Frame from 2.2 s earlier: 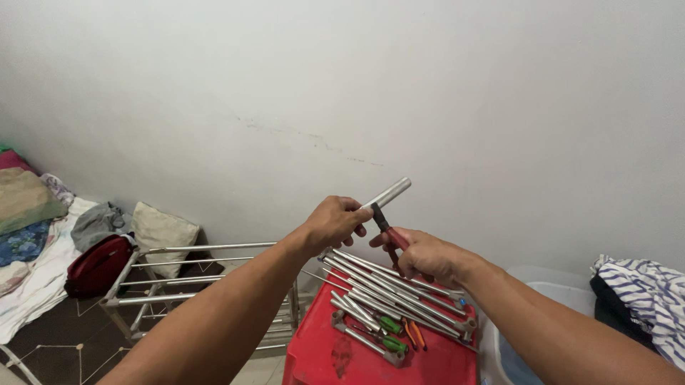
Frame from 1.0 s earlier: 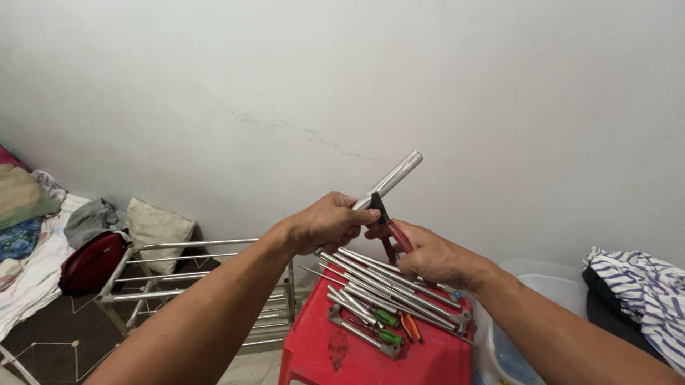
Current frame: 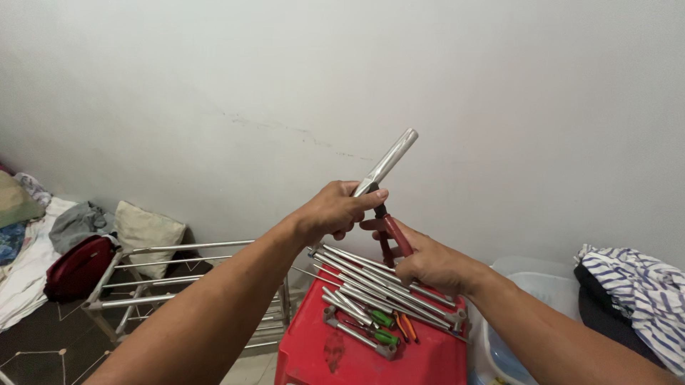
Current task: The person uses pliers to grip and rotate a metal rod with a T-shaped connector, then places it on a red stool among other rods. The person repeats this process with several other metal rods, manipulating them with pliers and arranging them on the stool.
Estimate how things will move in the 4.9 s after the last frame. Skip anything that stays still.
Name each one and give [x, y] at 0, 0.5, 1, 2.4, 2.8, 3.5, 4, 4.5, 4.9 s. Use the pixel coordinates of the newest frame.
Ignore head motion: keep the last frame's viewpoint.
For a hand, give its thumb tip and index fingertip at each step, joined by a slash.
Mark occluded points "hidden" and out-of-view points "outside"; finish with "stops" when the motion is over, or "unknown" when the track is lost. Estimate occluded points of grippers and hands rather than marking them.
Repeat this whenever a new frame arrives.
short silver metal tube: [378, 173] [381, 177] [381, 182] [383, 194] [381, 194] [373, 182] [371, 178] [371, 176] [379, 186]
red-handled pliers: [391, 228] [392, 226] [393, 228] [393, 238] [392, 236] [402, 215] [399, 216] [396, 217] [396, 225]
left hand: [387, 191]/[372, 213] [390, 198]/[372, 215] [384, 194]/[372, 213] [389, 209]/[354, 231] [385, 208]/[361, 226] [361, 189]/[379, 202] [357, 184]/[371, 193] [355, 175]/[374, 204] [359, 196]/[369, 216]
right hand: [398, 277]/[369, 227] [408, 277]/[373, 224] [404, 277]/[373, 228] [403, 287]/[371, 248] [403, 285]/[367, 246] [421, 269]/[375, 220] [421, 270]/[380, 225] [414, 270]/[371, 224] [411, 275]/[375, 236]

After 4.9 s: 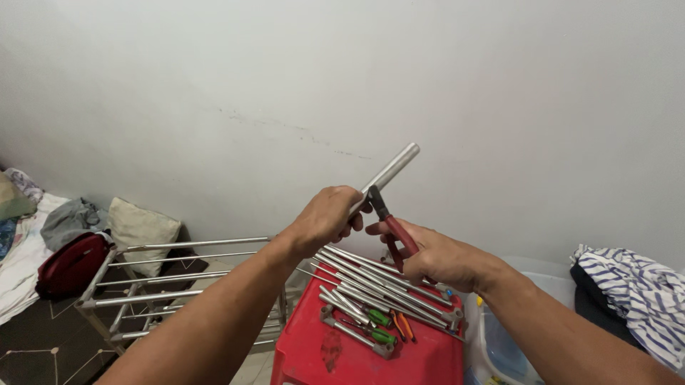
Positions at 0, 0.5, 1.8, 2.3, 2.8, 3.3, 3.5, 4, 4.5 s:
short silver metal tube: [375, 186] [380, 192] [375, 199] [371, 204] [372, 205] [351, 196] [345, 191] [349, 189] [351, 186]
red-handled pliers: [392, 226] [391, 229] [387, 234] [385, 236] [384, 237] [394, 224] [396, 204] [395, 203] [393, 215]
left hand: [354, 196]/[365, 216] [370, 196]/[359, 212] [363, 209]/[353, 221] [363, 215]/[350, 222] [363, 211]/[354, 226] [341, 197]/[361, 209] [339, 193]/[359, 197] [345, 190]/[360, 188] [345, 184]/[363, 196]
right hand: [408, 276]/[371, 236] [411, 277]/[373, 242] [406, 276]/[369, 249] [404, 278]/[369, 254] [404, 281]/[370, 255] [399, 263]/[383, 242] [381, 219]/[386, 220] [374, 199]/[371, 202] [366, 210]/[360, 213]

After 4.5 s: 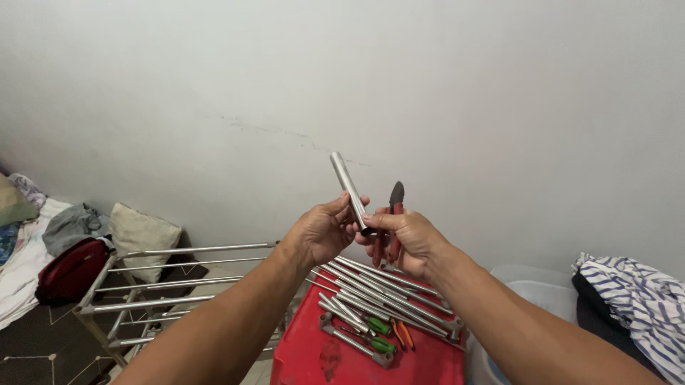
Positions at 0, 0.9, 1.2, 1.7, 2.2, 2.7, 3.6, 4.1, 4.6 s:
short silver metal tube: [351, 192] [351, 213] [356, 221] [351, 217] [352, 217] [352, 219] [352, 225] [355, 216] [355, 219]
red-handled pliers: [393, 221] [377, 236] [377, 236] [379, 237] [378, 240] [379, 238] [385, 251] stops
left hand: [346, 191]/[364, 203] [343, 210]/[352, 216] [343, 216]/[353, 224] [341, 214]/[354, 224] [341, 213]/[352, 221] [331, 218]/[355, 224] [346, 222]/[366, 226] [350, 215]/[363, 207] [348, 214]/[363, 205]
right hand: [367, 217]/[361, 219] [368, 215]/[365, 220] [369, 217]/[365, 221] [370, 221]/[363, 224] [366, 218]/[364, 225] [368, 218]/[370, 223] [366, 244]/[359, 248] [363, 247]/[369, 244] [361, 246]/[368, 245]

